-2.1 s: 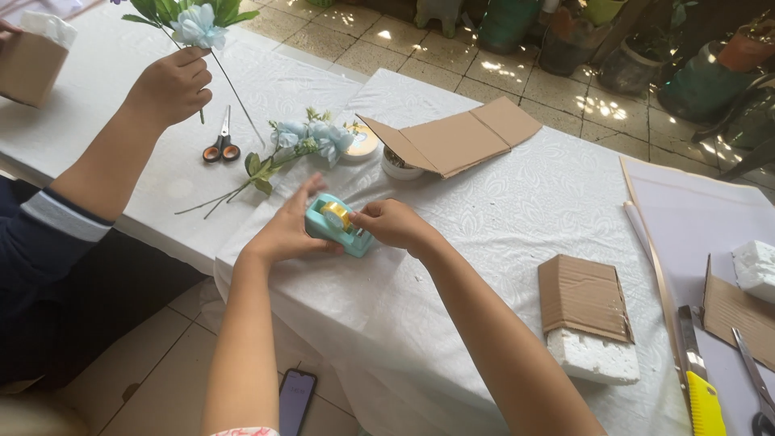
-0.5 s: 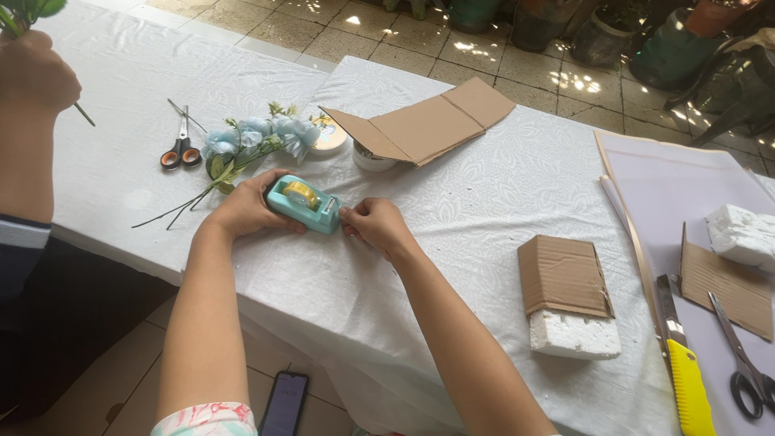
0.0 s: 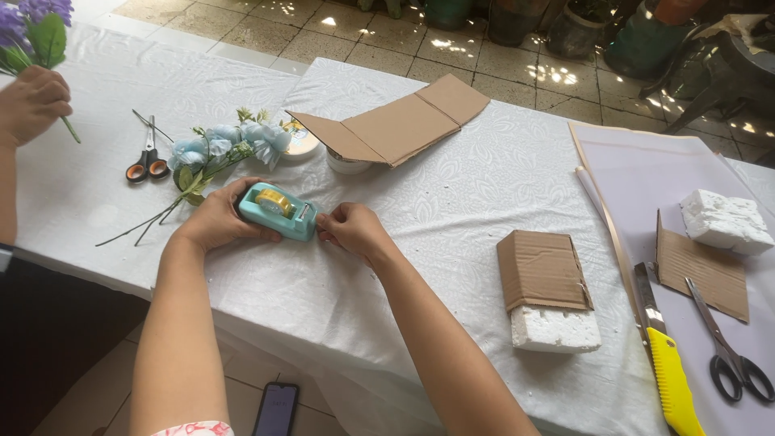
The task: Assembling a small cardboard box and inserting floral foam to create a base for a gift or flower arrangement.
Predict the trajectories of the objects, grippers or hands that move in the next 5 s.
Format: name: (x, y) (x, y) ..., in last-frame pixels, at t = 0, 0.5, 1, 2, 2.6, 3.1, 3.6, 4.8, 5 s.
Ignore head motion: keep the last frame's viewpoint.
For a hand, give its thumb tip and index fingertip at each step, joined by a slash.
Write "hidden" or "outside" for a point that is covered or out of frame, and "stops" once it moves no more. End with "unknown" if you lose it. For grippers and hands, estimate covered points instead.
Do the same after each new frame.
cardboard box with foam block inside: (547, 289) (547, 289) (550, 296) (538, 322) (538, 323) (539, 323) (537, 330) (520, 261) (520, 261)
left hand: (284, 248)/(274, 192) (263, 256)/(199, 181) (593, 252)/(554, 247) (583, 263)/(576, 278) (583, 299)/(582, 289) (584, 295)/(585, 281) (596, 308)/(599, 297) (324, 237)/(215, 198) (325, 223)/(220, 184)
right hand: (316, 218)/(326, 228) (452, 231)/(452, 237) (619, 262)/(612, 270) (581, 283)/(581, 295) (586, 289)/(590, 304) (586, 295)/(590, 303) (593, 311)/(604, 303) (487, 221)/(514, 187) (306, 203)/(311, 186)

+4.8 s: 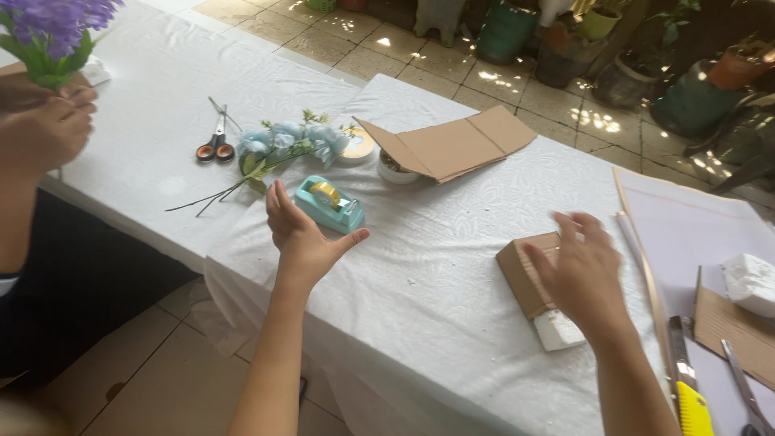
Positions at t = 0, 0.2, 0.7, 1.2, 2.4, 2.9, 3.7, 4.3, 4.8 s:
cardboard box with foam block inside: (539, 288) (539, 288) (539, 288) (539, 288) (539, 288) (539, 288) (539, 288) (554, 350) (553, 330)
left hand: (367, 233)/(276, 182) (368, 221)/(279, 171) (352, 223)/(301, 175) (354, 224)/(311, 181) (361, 223)/(331, 189) (359, 227)/(331, 192) (424, 234)/(418, 165) (599, 313)/(602, 310) (597, 282)/(598, 290)
right hand: (525, 242)/(554, 215) (354, 199)/(360, 185) (333, 203)/(345, 205) (352, 192)/(357, 203) (354, 213)/(371, 221) (354, 218)/(362, 219) (609, 311)/(598, 301) (658, 317)/(647, 301) (604, 293)/(612, 259)

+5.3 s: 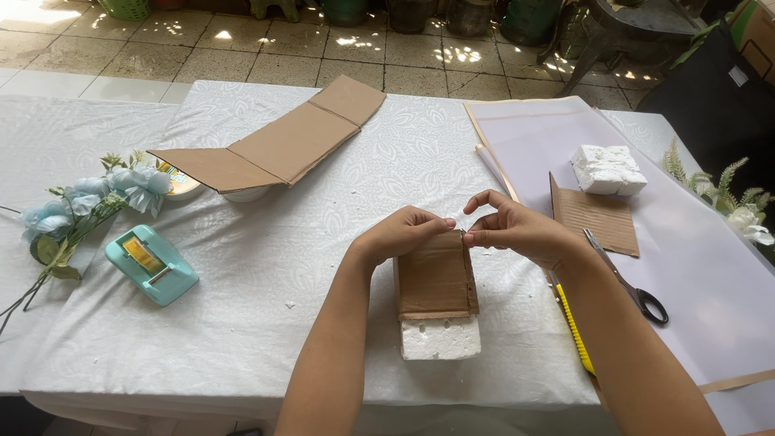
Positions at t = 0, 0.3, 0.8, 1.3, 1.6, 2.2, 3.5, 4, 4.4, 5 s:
cardboard box with foam block inside: (437, 294) (436, 297) (433, 301) (431, 301) (431, 306) (444, 323) (454, 329) (464, 322) (483, 223) (467, 224)
left hand: (447, 227)/(451, 240) (453, 229)/(455, 241) (458, 242)/(458, 248) (457, 246)/(463, 246) (460, 249)/(466, 248) (464, 258)/(475, 257) (495, 285)/(495, 284) (497, 279)/(496, 279) (465, 217)/(460, 216) (455, 249)/(456, 191)
right hand: (466, 242)/(464, 213) (466, 242)/(463, 215) (466, 248)/(462, 223) (467, 250)/(473, 219) (468, 254)/(470, 236) (491, 260)/(463, 233) (502, 281)/(501, 292) (502, 279)/(503, 287) (478, 285)/(530, 190) (448, 243)/(489, 185)

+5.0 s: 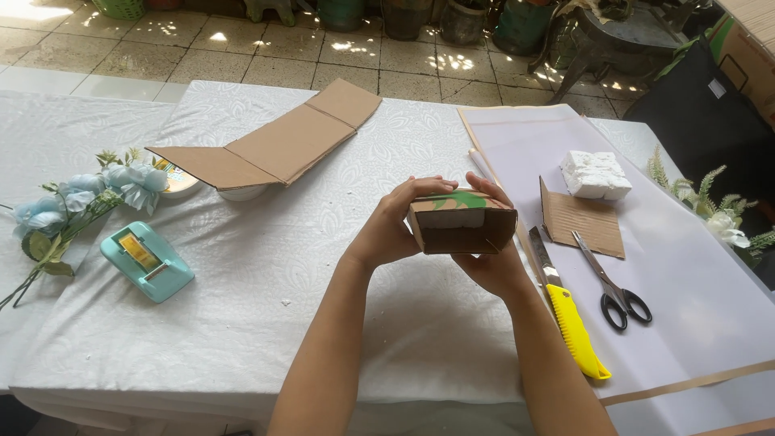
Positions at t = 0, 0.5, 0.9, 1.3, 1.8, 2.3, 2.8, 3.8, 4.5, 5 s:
teal tape dispenser: (147, 260) (147, 260) (147, 260) (147, 260) (147, 260) (147, 260) (147, 260) (147, 260) (133, 265) (179, 223)
cardboard box with foam block inside: (463, 223) (489, 219) (489, 217) (487, 221) (481, 196) (464, 213) (450, 202) (454, 197) (376, 249) (376, 249)
yellow utility knife: (564, 306) (564, 306) (564, 306) (564, 306) (564, 306) (564, 306) (564, 306) (673, 296) hidden hidden
left hand: (450, 247)/(453, 190) (468, 234)/(456, 171) (459, 226)/(455, 179) (457, 231)/(459, 190) (421, 191)/(439, 180) (474, 239)/(436, 180) (467, 224)/(429, 187) (457, 209)/(443, 182) (178, 300)/(52, 233) (222, 255)/(114, 187)
right hand: (444, 241)/(484, 185) (460, 232)/(500, 200) (463, 229)/(501, 203) (465, 229)/(505, 199) (490, 222)/(504, 182) (458, 255)/(467, 208) (483, 266)/(511, 210) (660, 306)/(693, 309) (134, 253)/(169, 245) (194, 226)/(206, 227)

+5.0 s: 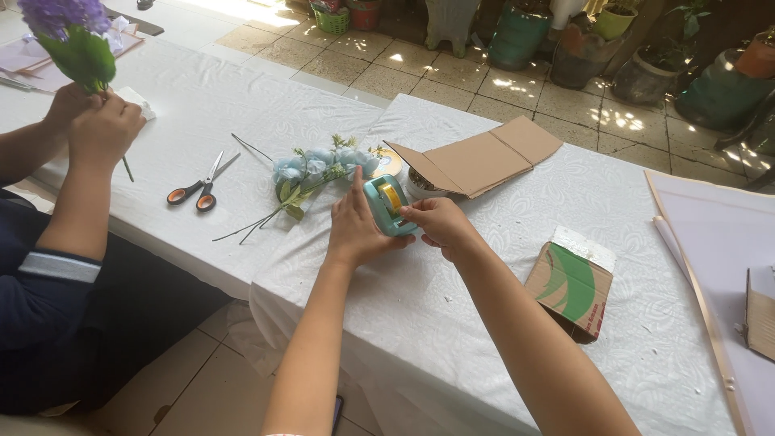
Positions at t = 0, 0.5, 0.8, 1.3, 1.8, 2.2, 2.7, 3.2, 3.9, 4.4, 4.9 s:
teal tape dispenser: (390, 206) (370, 209) (371, 210) stops
left hand: (413, 242)/(359, 166) (389, 242)/(341, 175) (377, 211)/(357, 171) (383, 209)/(349, 179) (382, 211)/(343, 179) (396, 221)/(364, 197) (392, 232)/(356, 213) (385, 234)/(355, 219) (546, 227)/(494, 172) (591, 221)/(540, 174) (579, 230)/(557, 181)
right hand: (401, 212)/(402, 215) (396, 232)/(401, 249) (397, 240)/(401, 256) (394, 253)/(400, 263) (394, 261)/(399, 267) (395, 255)/(399, 263) (395, 250)/(397, 261) (396, 258)/(397, 262) (569, 272)/(562, 270) (610, 256)/(606, 245) (612, 267)/(621, 251)

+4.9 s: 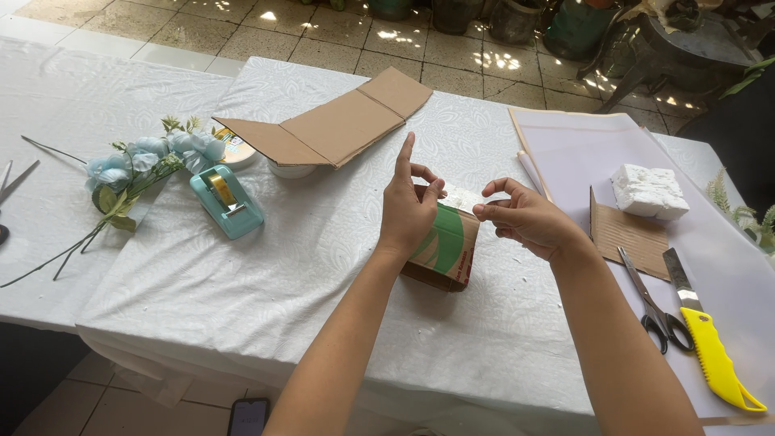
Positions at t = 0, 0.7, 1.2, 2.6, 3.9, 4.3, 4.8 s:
cardboard box with foam block inside: (446, 239) (444, 236) (446, 235) (444, 232) (487, 238) (484, 252) (541, 222)
left hand: (439, 182)/(409, 134) (430, 195)/(416, 160) (429, 196)/(414, 172) (421, 200)/(404, 181) (484, 231)/(458, 184) (467, 229)/(455, 187) (369, 224)/(317, 144)
right hand: (475, 213)/(483, 194) (473, 216)/(485, 202) (474, 211)/(479, 197) (468, 209)/(479, 203) (497, 237)/(498, 215) (506, 238)/(495, 219) (510, 247)/(533, 223)

